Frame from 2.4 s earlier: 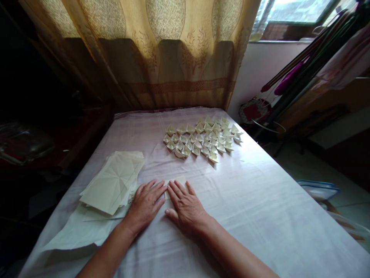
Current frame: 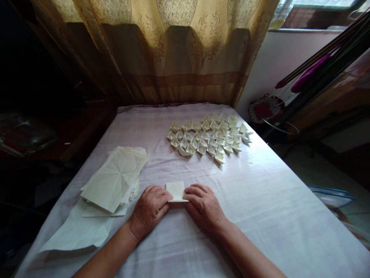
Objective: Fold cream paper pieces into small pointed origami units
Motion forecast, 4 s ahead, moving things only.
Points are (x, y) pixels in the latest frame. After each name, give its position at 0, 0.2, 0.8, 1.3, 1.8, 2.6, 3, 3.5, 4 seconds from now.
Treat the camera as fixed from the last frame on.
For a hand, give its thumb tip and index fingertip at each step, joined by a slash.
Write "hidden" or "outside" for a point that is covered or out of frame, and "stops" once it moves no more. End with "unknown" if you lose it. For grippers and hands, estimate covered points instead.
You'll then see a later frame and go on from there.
small folded cream paper: (176, 192) (176, 189) (175, 188) (176, 185) (176, 185) (176, 186) (177, 186) (177, 187) (175, 188)
left hand: (169, 201)/(173, 201) (168, 191)/(170, 185) (170, 194)/(175, 189) (177, 204)/(182, 191) (177, 206)/(182, 192) (177, 205)/(181, 192) (179, 204)/(182, 192) (179, 204)/(182, 192) (174, 209)/(177, 197)
right hand: (187, 201)/(182, 199) (185, 191)/(184, 196) (184, 187)/(185, 193) (184, 187)/(186, 192) (185, 186)/(184, 184) (186, 186)/(183, 180) (187, 189)/(185, 188) stops

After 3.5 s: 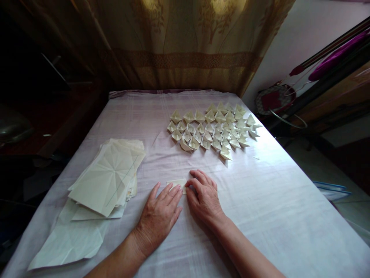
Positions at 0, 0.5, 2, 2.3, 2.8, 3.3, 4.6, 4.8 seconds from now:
left hand: (181, 205)/(184, 191) (176, 211)/(179, 197) (173, 191)/(172, 178) (171, 191)/(176, 187) (164, 189)/(173, 190) (175, 201)/(177, 198) (173, 190)/(172, 188) (173, 190)/(172, 188)
right hand: (190, 187)/(186, 187) (187, 188)/(186, 187) (188, 189)/(186, 182) (190, 192)/(188, 190) (188, 194)/(184, 188) (185, 197)/(181, 194) (192, 199)/(181, 193) (190, 199)/(180, 194)

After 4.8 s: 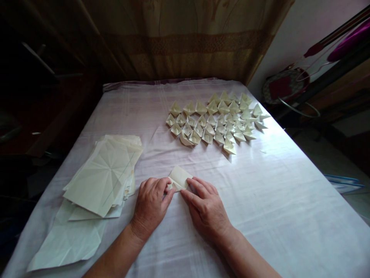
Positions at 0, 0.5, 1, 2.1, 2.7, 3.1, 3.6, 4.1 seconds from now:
left hand: (172, 187)/(171, 185) (173, 188)/(171, 190) (175, 198)/(179, 190) (171, 203)/(177, 192) (171, 202)/(178, 191) (164, 204)/(172, 194) (166, 199)/(166, 195) (172, 189)/(172, 193)
right hand: (190, 197)/(180, 191) (191, 197)/(180, 190) (190, 197)/(180, 190) (190, 197)/(180, 189) (187, 197)/(177, 189) (191, 197)/(181, 190) (191, 196)/(180, 191) (192, 193)/(183, 181)

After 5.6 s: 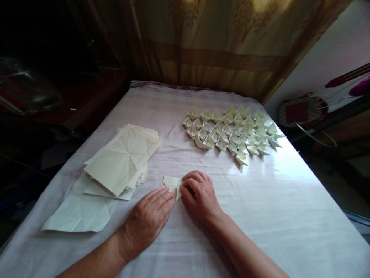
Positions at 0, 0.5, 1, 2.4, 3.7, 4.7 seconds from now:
left hand: (166, 208)/(178, 200) (168, 206)/(179, 200) (170, 205)/(180, 197) (170, 207)/(181, 201) (168, 208)/(176, 205) (170, 193)/(175, 188)
right hand: (183, 186)/(183, 191) (184, 185)/(184, 189) (184, 186)/(183, 190) (191, 185)/(188, 186) (182, 196)/(184, 186) (181, 196)/(180, 191)

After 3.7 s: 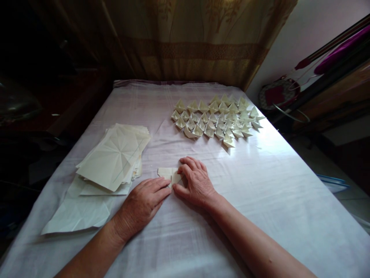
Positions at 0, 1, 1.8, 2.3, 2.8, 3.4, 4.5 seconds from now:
small folded cream paper: (171, 177) (170, 178) (175, 168) (177, 173) (176, 171) (179, 174) (182, 176)
left hand: (165, 195)/(172, 192) (165, 183)/(169, 177) (169, 169)/(169, 167) (171, 177)/(175, 176) (161, 173)/(167, 167) (167, 174)/(173, 169) (172, 180)/(177, 175)
right hand: (177, 183)/(178, 175) (175, 183)/(174, 179) (183, 174)/(181, 174) (185, 174)/(182, 173) (184, 178)/(180, 176) (188, 173)/(183, 175) (190, 176)/(187, 178)

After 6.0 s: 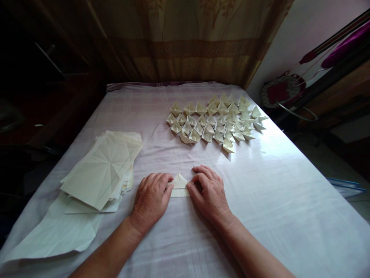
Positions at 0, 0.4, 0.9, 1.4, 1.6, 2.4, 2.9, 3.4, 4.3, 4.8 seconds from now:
small folded cream paper: (180, 187) (179, 187) (179, 187) (179, 187) (178, 187) (183, 186) (182, 187) (179, 185) (177, 187) (182, 178)
left hand: (170, 185)/(171, 183) (167, 186)/(170, 187) (173, 187)/(171, 186) (163, 186)/(166, 186) (158, 186)/(165, 187) (175, 197)/(180, 186) (173, 189)/(178, 185) (173, 187)/(177, 185) (170, 183)/(174, 169) (181, 195)/(184, 186)

